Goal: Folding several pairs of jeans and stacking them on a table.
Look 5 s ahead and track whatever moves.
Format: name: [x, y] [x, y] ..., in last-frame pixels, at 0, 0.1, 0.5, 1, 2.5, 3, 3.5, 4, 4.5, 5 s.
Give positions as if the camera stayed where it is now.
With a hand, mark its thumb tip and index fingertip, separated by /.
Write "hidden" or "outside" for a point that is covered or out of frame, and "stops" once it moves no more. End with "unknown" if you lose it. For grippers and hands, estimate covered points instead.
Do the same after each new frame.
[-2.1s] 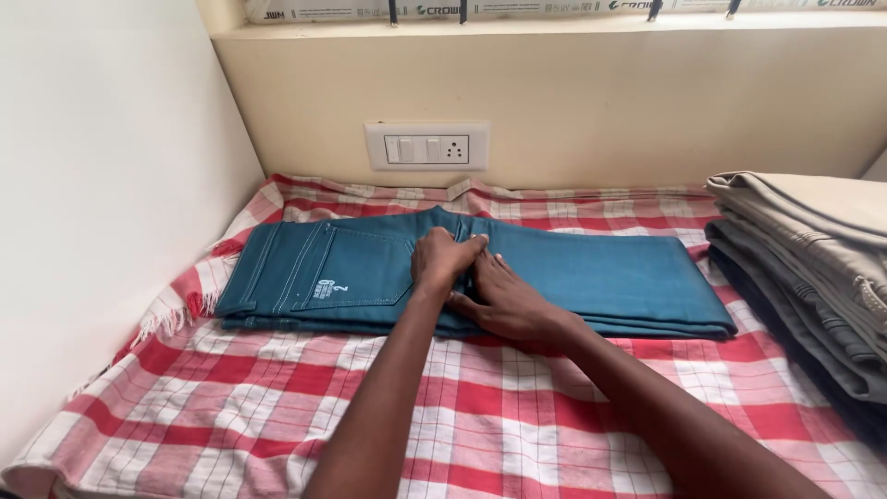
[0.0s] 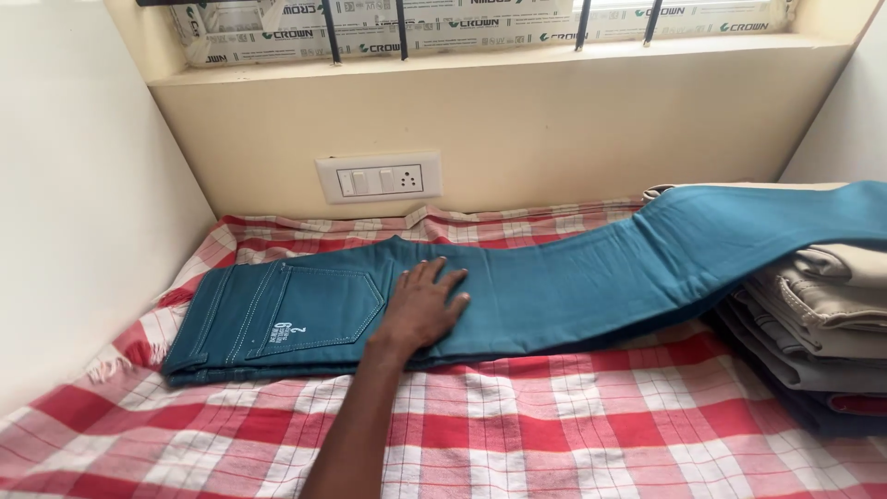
teal jeans: [499, 298] [501, 295] [517, 301] [499, 306] [519, 307] [507, 309] [503, 308] [434, 320] [431, 319] [411, 314]
left hand: [465, 296]/[461, 269] [487, 299]/[476, 268] [545, 316]/[535, 274] [688, 298]/[647, 258] [720, 287]/[665, 247] [736, 341]/[709, 255] [726, 279]/[663, 236] [502, 185]/[506, 197] [441, 265]/[430, 268] [446, 291]/[415, 246]

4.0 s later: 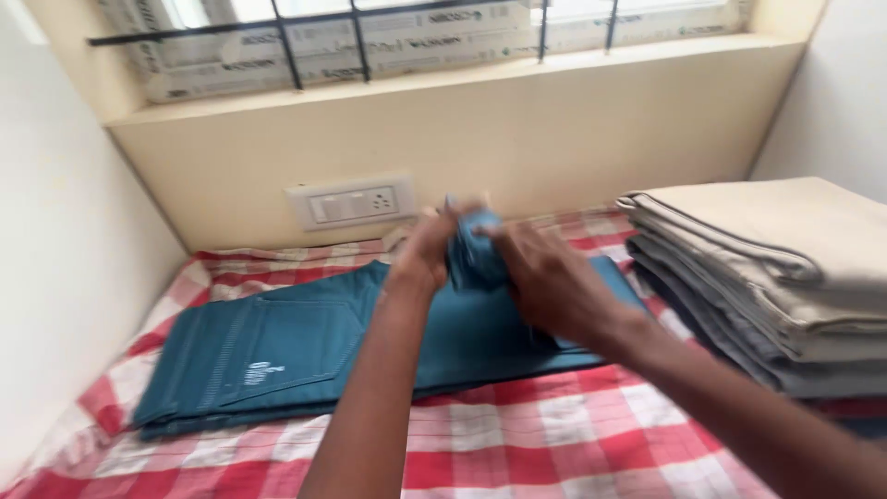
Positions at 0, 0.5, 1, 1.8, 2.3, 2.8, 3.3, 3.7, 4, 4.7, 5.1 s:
teal jeans: [416, 340] [416, 337] [395, 334] [399, 333] [403, 335] [396, 330] [403, 328] [427, 322] [440, 326] [440, 335] [430, 332]
red and white checked cloth: [450, 423] [450, 423] [450, 423] [450, 423] [450, 423] [450, 423] [450, 423] [450, 423] [450, 423] [471, 426] [468, 407]
left hand: [476, 200]/[482, 210] [424, 282]/[414, 285] [430, 308]/[396, 265] [481, 300]/[444, 267] [481, 308]/[457, 273] [474, 305]/[438, 270] [468, 305]/[437, 271] [489, 289]/[457, 266] [517, 297]/[484, 267] [193, 366]/[198, 345] [174, 340]/[157, 334]
right hand: [523, 280]/[503, 244] [547, 332]/[516, 288] [611, 349]/[583, 291] [548, 305]/[561, 264] [539, 308]/[561, 273] [577, 304]/[614, 265] [596, 302]/[627, 282] [629, 223]/[633, 194] [621, 236]/[660, 204] [640, 239]/[650, 211] [625, 250]/[628, 221]

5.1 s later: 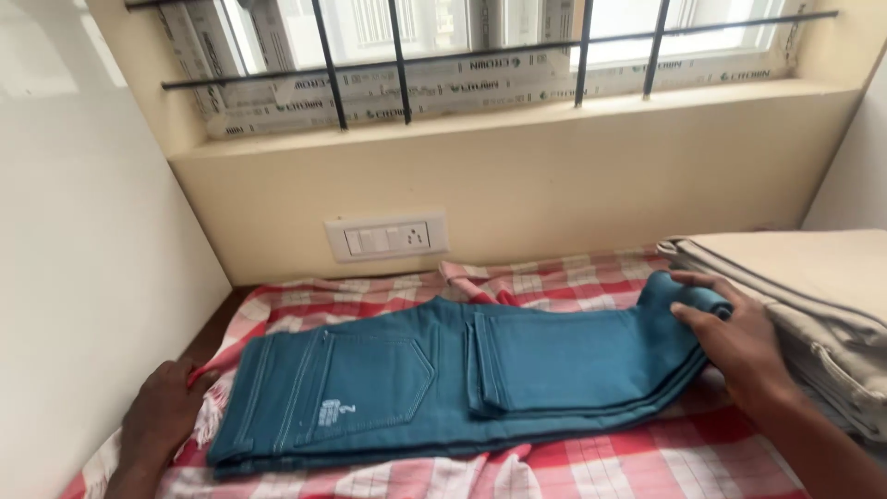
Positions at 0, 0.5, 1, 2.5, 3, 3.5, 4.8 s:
teal jeans: [464, 381] [439, 388] [454, 394] [394, 403] [369, 413] [390, 400] [395, 400]
red and white checked cloth: [506, 469] [540, 460] outside stops
left hand: [209, 373]/[193, 366] [168, 372]/[163, 371] [212, 360]/[206, 332] [450, 379]/[467, 354] [540, 369]/[517, 338] [505, 384]/[492, 340] [495, 363]/[481, 329]
right hand: [676, 305]/[677, 275] [678, 331]/[671, 305] [668, 351]/[674, 320] [503, 411]/[486, 344] [460, 447]/[458, 368] [517, 366]/[513, 339] [503, 360]/[494, 323]

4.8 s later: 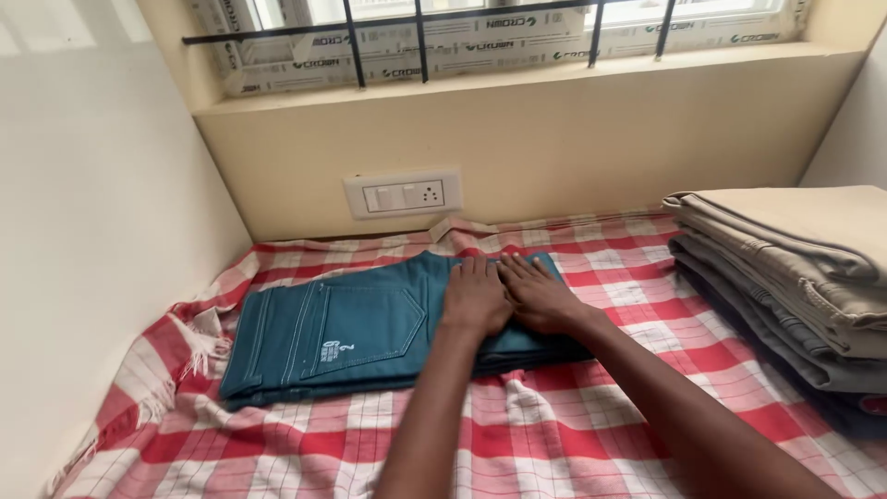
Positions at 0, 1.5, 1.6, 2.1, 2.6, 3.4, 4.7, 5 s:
teal jeans: [409, 330] [485, 315] [486, 313] [467, 303] [430, 307] [424, 313] [416, 269] [442, 219]
left hand: [501, 297]/[489, 268] [502, 309]/[496, 280] [494, 308]/[487, 277] [511, 272]/[519, 264] [438, 263]/[437, 264] [456, 283]/[448, 255] [338, 263]/[326, 264] [300, 257]/[318, 249]
right hand: [508, 296]/[500, 263] [610, 259]/[618, 268] [611, 283]/[622, 290] [568, 246]/[589, 213] [457, 344]/[440, 292] [466, 295]/[464, 261] [439, 262]/[450, 203] [501, 198]/[496, 154]

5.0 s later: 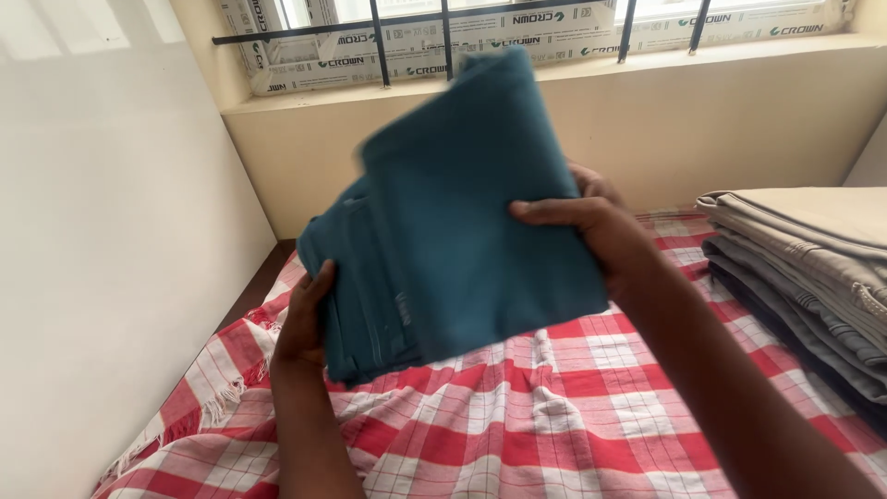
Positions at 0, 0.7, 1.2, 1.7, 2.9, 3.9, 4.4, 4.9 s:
teal jeans: [455, 236] [480, 311] [500, 315] [532, 313] [492, 315] [451, 318] [456, 319] [447, 316]
left hand: [315, 271]/[332, 262] [399, 265]/[398, 257] [447, 256]/[416, 238] [562, 277]/[505, 250] [510, 290]/[484, 291] [430, 309]/[419, 275] [426, 295]/[410, 265] [402, 291]/[349, 289]
right hand: [515, 217]/[510, 173] [492, 320]/[494, 286] [486, 328]/[482, 293] [544, 348]/[522, 329] [551, 270]/[535, 268] [454, 312]/[448, 283] [476, 293]/[485, 262] [439, 391]/[431, 315]

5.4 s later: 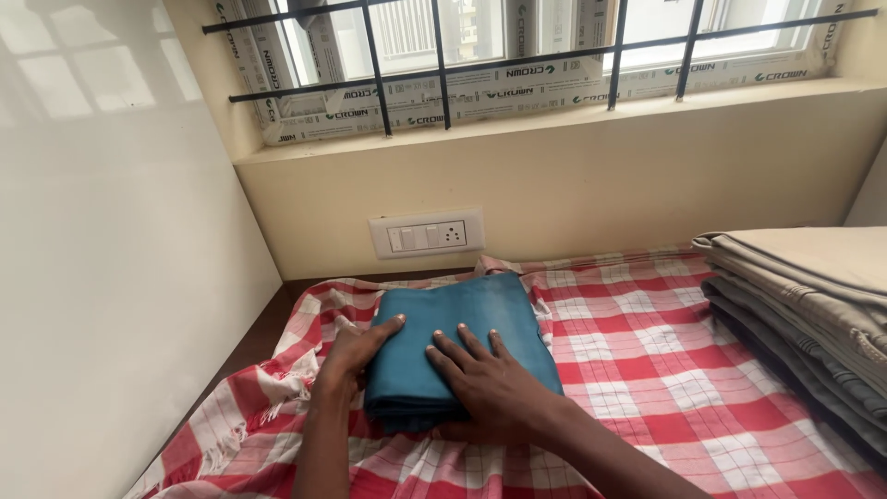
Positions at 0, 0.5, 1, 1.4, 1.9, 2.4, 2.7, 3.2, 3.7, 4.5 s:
teal jeans: [457, 349] [442, 322] [389, 245] [382, 292] [318, 342] [320, 342] [310, 352] [302, 343] stops
beige jeans: [811, 263] [811, 263] [811, 263] [811, 263] [811, 263] [811, 263] [811, 263] [857, 288] outside [847, 137]
red and white checked cloth: [513, 457] [513, 457] [478, 403] [518, 403] [493, 393] stops
left hand: [403, 319]/[374, 335] [389, 291]/[362, 279] [285, 277]/[284, 268] [299, 342]/[299, 333] [278, 323]/[263, 314] [316, 330]/[294, 309] [387, 336]/[360, 301] [376, 374]/[378, 318] [385, 363]/[379, 312] [386, 362]/[375, 314]
right hand: [435, 436]/[433, 348] [445, 361]/[443, 305] [429, 195]/[433, 194] [419, 237]/[411, 242] [353, 355]/[358, 315] [360, 406]/[349, 341] [460, 350]/[445, 309] [755, 305]/[741, 258] [752, 289]/[799, 285] [838, 137]/[825, 151]

